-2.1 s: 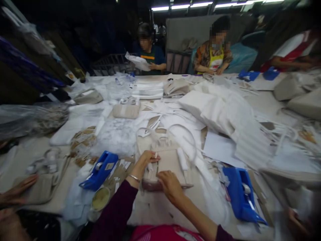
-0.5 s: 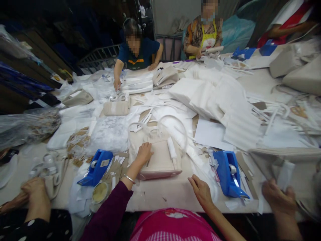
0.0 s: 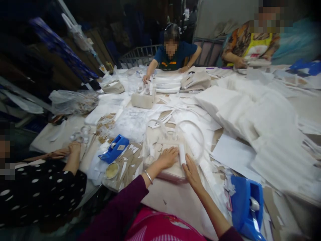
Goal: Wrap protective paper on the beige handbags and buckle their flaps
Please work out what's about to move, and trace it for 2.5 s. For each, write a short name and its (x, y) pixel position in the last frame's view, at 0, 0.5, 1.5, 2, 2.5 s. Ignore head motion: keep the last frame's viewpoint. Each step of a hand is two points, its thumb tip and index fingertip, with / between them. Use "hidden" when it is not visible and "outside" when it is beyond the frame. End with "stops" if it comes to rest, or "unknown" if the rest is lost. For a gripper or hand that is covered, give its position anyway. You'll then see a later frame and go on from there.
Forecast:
left hand: (177, 161)/(179, 151) (176, 158)/(176, 151) (194, 181)/(197, 177) (189, 176)/(188, 171) (154, 155)/(150, 148)

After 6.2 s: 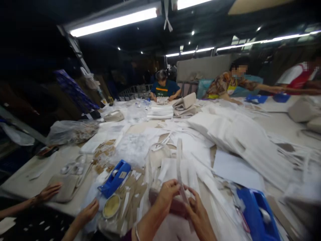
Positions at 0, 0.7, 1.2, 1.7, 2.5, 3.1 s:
beige handbag: (168, 184) (182, 172) (185, 173) (189, 174) (183, 170) (183, 168)
left hand: (182, 187)/(184, 189) (208, 192)/(206, 191) unknown
right hand: (185, 202)/(186, 191) (210, 205)/(204, 214) unknown

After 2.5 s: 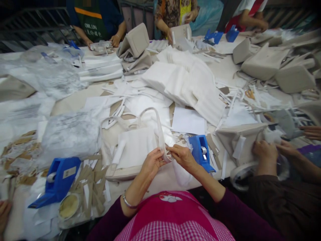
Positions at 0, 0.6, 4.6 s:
beige handbag: (134, 151) (133, 150) (126, 157)
left hand: (165, 152)/(165, 150) (162, 146)/(159, 141) (135, 145)/(138, 146)
right hand: (172, 153)/(165, 150) (165, 148)/(165, 150) unknown

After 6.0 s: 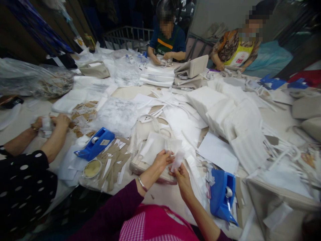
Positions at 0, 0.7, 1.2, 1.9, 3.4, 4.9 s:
beige handbag: (154, 153) (154, 154) (156, 156) (154, 158) (151, 159) hidden
small white wrapping paper: (177, 161) (175, 156) (175, 154) (169, 152) (170, 152) hidden
left hand: (172, 151)/(170, 152) (172, 155)/(171, 157) (172, 154)/(172, 159) (175, 157)/(172, 159) (170, 160)/(171, 158) unknown
right hand: (175, 167)/(174, 163) (173, 165)/(172, 164) (173, 165)/(172, 165) (170, 152)/(173, 145) (155, 139)/(159, 139) unknown

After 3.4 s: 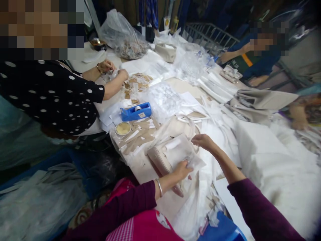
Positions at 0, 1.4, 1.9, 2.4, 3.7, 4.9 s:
beige handbag: (173, 155) hidden hidden (168, 162) (181, 159) (177, 161)
small white wrapping paper: (196, 163) hidden hidden (188, 164) (194, 165) (189, 164)

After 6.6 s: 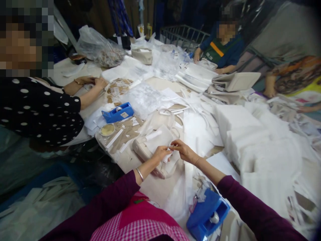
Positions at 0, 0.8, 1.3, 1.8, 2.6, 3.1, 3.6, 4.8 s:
small white wrapping paper: (169, 153) (176, 149) (176, 149) (174, 148) (170, 150) stops
piece of clear tape: hidden (213, 231) outside (196, 210) (170, 149) (172, 148) (175, 147) hidden
left hand: (173, 152)/(173, 153) (178, 152)/(174, 149) (178, 152)/(172, 147) (175, 151)/(169, 148) (175, 150)/(168, 147) (172, 147)/(170, 149) (173, 147)/(172, 149) (170, 150)/(173, 147)
right hand: (179, 151)/(168, 149) (213, 234)/(215, 234) outside (197, 203)/(195, 203) (173, 151)/(173, 153) (173, 150)/(175, 153) (175, 152)/(177, 146) (175, 146)/(181, 144)

